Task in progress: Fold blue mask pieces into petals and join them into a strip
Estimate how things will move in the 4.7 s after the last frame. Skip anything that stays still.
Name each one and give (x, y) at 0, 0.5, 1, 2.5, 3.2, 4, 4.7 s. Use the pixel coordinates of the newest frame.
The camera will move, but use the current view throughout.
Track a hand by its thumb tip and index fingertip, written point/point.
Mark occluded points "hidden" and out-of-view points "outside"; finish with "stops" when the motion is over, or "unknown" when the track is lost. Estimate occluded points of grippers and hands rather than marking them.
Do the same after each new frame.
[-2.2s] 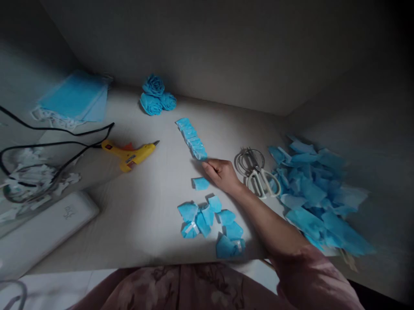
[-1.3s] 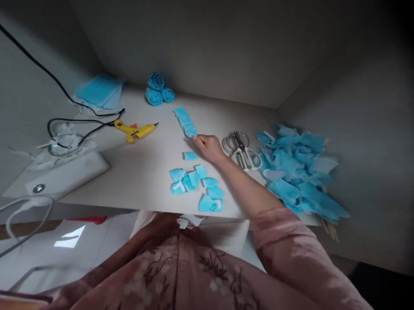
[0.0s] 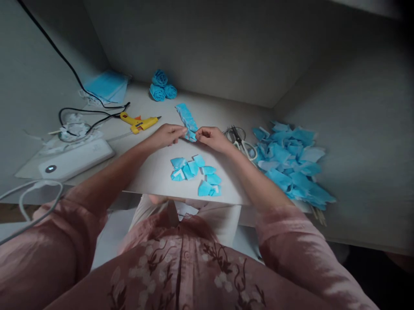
left hand: (186, 130)/(187, 135) (191, 131)/(187, 133) (188, 130)/(184, 133) (196, 143)/(190, 144) (191, 132)/(186, 133) (194, 136)/(187, 140) (190, 135)/(185, 139)
right hand: (195, 137)/(195, 139) (199, 131)/(199, 134) (195, 135)/(198, 139) (194, 134)/(194, 127) (198, 128)/(197, 135) (193, 133)/(196, 141) (195, 133)/(196, 139)

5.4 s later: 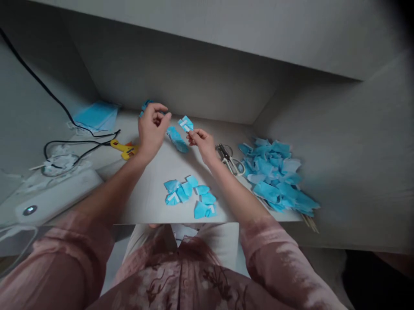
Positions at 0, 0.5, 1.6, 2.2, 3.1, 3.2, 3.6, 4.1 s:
small blue mask petal with white tape: (186, 124) (185, 135) (186, 141) (186, 142) (188, 131) (184, 133) (180, 136) (179, 148)
left hand: (171, 116)/(169, 113) (181, 145)/(183, 143) (180, 146)/(183, 145) (179, 144)/(181, 146) (62, 145)/(63, 135) (73, 139)/(73, 123) (176, 135)/(176, 137) (176, 144)/(175, 145)
right hand: (188, 128)/(188, 136) (184, 142)/(185, 147) (183, 146)/(185, 151) (183, 145)/(184, 151) (189, 138)/(190, 145) (186, 139)/(188, 146) (181, 143)/(183, 149) (183, 144)/(182, 147)

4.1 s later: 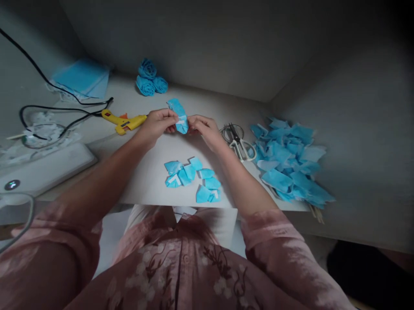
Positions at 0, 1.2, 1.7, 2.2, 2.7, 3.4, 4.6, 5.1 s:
right hand: (188, 119)/(186, 124) (182, 117)/(187, 124) (180, 120)/(185, 125) (181, 120)/(186, 125) (181, 121)/(185, 125) (187, 116)/(189, 123) (193, 109)/(189, 118) unknown

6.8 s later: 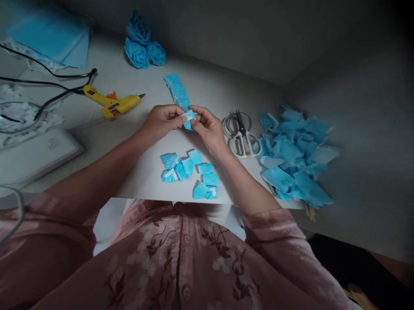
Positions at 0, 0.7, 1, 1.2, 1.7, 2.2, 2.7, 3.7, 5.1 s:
left hand: (187, 119)/(183, 122) (186, 120)/(184, 123) (188, 117)/(182, 122) (185, 119)/(181, 123) (185, 119)/(183, 124) (184, 123)/(185, 126) (183, 122)/(185, 125) (189, 114)/(182, 119) (163, 92)/(165, 91)
right hand: (188, 119)/(186, 109) (191, 118)/(188, 108) (196, 114)/(193, 103) (196, 115)/(193, 102) (190, 119)/(189, 119) (188, 122)/(188, 123) (189, 120)/(187, 124) (189, 118)/(188, 103) (187, 123)/(186, 107)

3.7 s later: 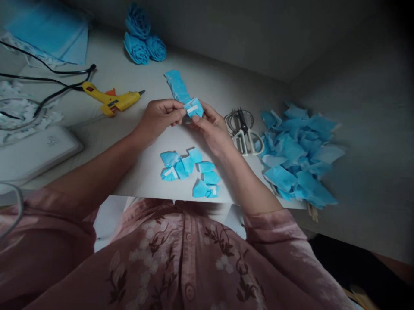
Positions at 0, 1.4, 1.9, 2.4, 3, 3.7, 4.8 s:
left hand: (189, 111)/(182, 117) (163, 88)/(164, 88) unknown
right hand: (189, 115)/(188, 100) (188, 120)/(186, 104) (196, 114)/(193, 100) (188, 119)/(188, 100) (189, 119)/(186, 98) (204, 104)/(197, 98) (204, 115)/(207, 112)

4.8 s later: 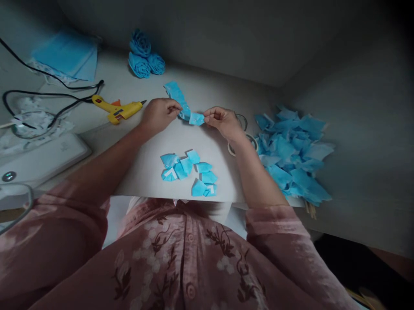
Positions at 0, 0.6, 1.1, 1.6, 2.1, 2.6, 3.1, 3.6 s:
small blue mask petal with white tape: (196, 119) (186, 125) (185, 123) stops
left hand: (175, 112)/(181, 111) (173, 119)/(182, 118) (173, 119)/(181, 117) (171, 117)/(180, 118) (167, 117)/(176, 118) (166, 120)/(175, 123) (168, 119)/(178, 121) (169, 117)/(179, 118)
right hand: (201, 120)/(203, 118) (192, 123)/(196, 121) unknown

